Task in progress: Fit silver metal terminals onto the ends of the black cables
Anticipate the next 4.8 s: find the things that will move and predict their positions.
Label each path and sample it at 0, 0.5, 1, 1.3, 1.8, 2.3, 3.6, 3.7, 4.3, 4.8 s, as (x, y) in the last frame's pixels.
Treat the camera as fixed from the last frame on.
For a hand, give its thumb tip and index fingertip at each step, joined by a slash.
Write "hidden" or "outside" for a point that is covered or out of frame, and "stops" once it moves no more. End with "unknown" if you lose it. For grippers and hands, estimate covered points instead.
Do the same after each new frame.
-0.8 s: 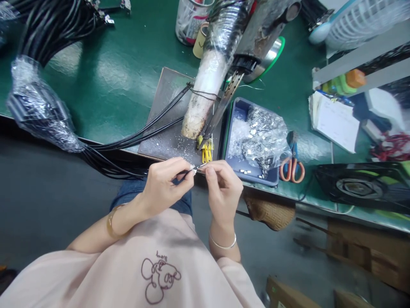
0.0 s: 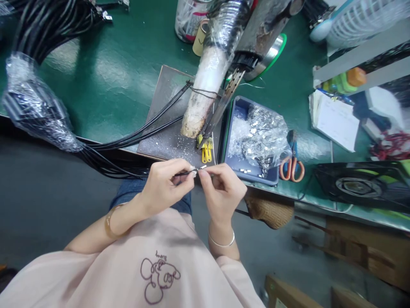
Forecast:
black cable: (183, 174) (180, 165) (179, 158) (179, 156) (179, 155) (178, 162) (176, 174) stops
left hand: (189, 171)/(190, 178) (197, 165)/(192, 163) (193, 156)/(190, 154) (193, 154)/(190, 152) (194, 152)/(190, 151) (193, 158)/(193, 159) (192, 173)/(192, 180) stops
right hand: (204, 168)/(203, 172) (202, 169)/(205, 171) (201, 163)/(202, 169) (201, 161)/(203, 165) (200, 161)/(202, 165) (202, 161)/(202, 164) (208, 174)/(210, 171) (203, 174)/(204, 171) (205, 173)/(205, 173) (202, 170)/(200, 172)

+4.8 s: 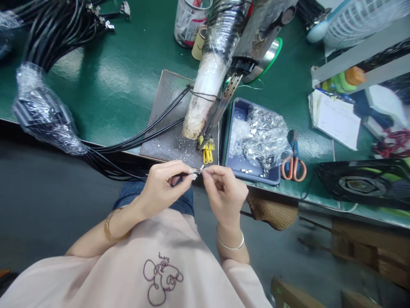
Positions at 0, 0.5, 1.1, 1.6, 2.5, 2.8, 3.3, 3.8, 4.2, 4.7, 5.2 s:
thin solder wire: (219, 147) (219, 150) (264, 140) (240, 120) (251, 118) (224, 153) hidden hidden hidden hidden hidden
black cable: (181, 175) (180, 173) (160, 172) hidden hidden hidden hidden hidden hidden hidden hidden
black cable: (163, 130) (163, 130) (163, 130) (169, 126) (164, 160) (180, 160) (184, 170) (181, 166) (180, 169) (179, 164) (182, 172)
left hand: (193, 174)/(197, 179) (191, 172)/(195, 176) (176, 165)/(179, 167) (165, 127)/(168, 130) (188, 167)/(181, 166) (201, 166)/(194, 164) (204, 173)/(199, 174) (198, 166)/(197, 170) (200, 168)/(191, 179) (198, 167)/(195, 168) (199, 179)/(194, 180)
right hand: (204, 171)/(201, 173) (206, 174)/(205, 174) (289, 173)/(288, 170) (239, 168)/(252, 174) (264, 163)/(265, 172) (241, 170)/(247, 177) (213, 166)/(209, 168) (202, 164)/(199, 166) (200, 167)/(196, 168) (214, 165)/(210, 164) (207, 170)/(207, 173)

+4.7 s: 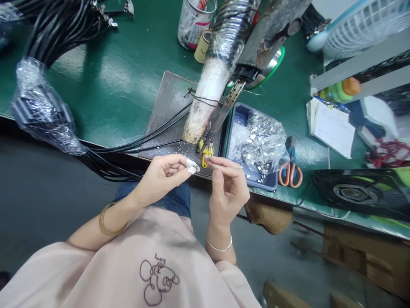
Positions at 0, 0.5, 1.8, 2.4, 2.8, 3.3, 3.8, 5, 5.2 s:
black cable: (178, 168) (182, 175) (181, 167) (182, 161) (183, 157) (182, 156) (183, 157) (187, 200) (183, 200)
left hand: (198, 172)/(195, 172) (198, 183)/(193, 184) (198, 169)/(200, 172) (196, 163)/(197, 165) (196, 158)/(198, 161) (195, 160)/(196, 163) (196, 159)/(195, 162) (186, 201)/(188, 210) (183, 200)/(185, 205)
right hand: (214, 169)/(209, 168) (206, 174)/(207, 178) (203, 172)/(205, 175) (202, 165)/(201, 172) (203, 162)/(202, 167) (201, 164)/(201, 171) (202, 161)/(201, 167) unknown

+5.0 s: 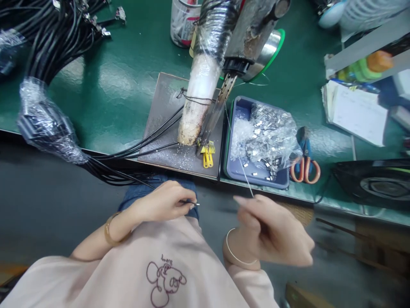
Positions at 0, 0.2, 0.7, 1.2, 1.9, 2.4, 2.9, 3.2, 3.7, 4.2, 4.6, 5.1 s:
yellow plastic clip tool: (207, 155) (207, 155) (207, 154) (205, 163) (205, 161) (205, 154) stops
thin solder wire: hidden (229, 127) hidden hidden hidden hidden hidden hidden hidden hidden (212, 153) (227, 135)
black cable: (189, 203) (186, 202) (150, 143) (145, 139) (138, 141) (177, 167) (179, 162) (178, 162) (179, 162) (177, 162) (179, 169) (175, 175)
left hand: (188, 204)/(191, 212) (186, 202)/(189, 207) (160, 141)/(161, 145) (160, 133)/(155, 139) (152, 135)/(147, 136) (192, 169)/(192, 173) (192, 163)/(194, 166) (192, 162)/(195, 164) (192, 163)/(195, 165) (192, 163)/(195, 164) (192, 170)/(193, 175) (196, 182)/(190, 185)

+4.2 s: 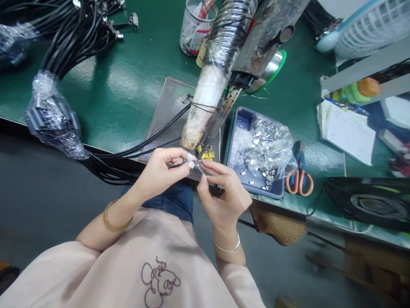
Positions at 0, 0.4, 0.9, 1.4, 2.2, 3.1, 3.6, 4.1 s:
thin solder wire: hidden (213, 158) (228, 142) (240, 129) (213, 151) (217, 150) stops
black cable: (178, 164) (179, 171) (175, 177) (181, 180) (183, 180) (177, 169) stops
left hand: (193, 166)/(195, 168) (192, 173)/(193, 178) (196, 185)/(190, 188) (201, 187)/(196, 188) (189, 177)/(186, 188) (194, 170)/(194, 171) (194, 164)/(195, 167) (193, 167)/(191, 172)
right hand: (202, 174)/(202, 183) (214, 175)/(213, 175) (231, 182)/(228, 184) (240, 165)/(242, 171) (205, 172)/(198, 180) (207, 174)/(208, 179) (202, 171)/(202, 175) (200, 175)/(201, 180)

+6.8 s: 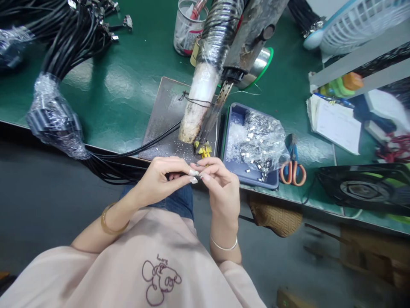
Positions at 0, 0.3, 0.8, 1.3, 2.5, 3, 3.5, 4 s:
thin solder wire: (216, 139) (214, 142) (212, 147) (218, 144) (216, 139) hidden hidden hidden
black cable: (179, 175) (176, 166) (175, 161) (177, 161) stops
left hand: (196, 177)/(197, 182) (191, 169)/(193, 173) (192, 163)/(191, 166) (193, 161)/(191, 167) (193, 158)/(193, 161) stops
right hand: (199, 172)/(198, 178) (212, 164)/(207, 165) (201, 169)/(201, 171) (199, 166)/(199, 173) (200, 162)/(199, 168) stops

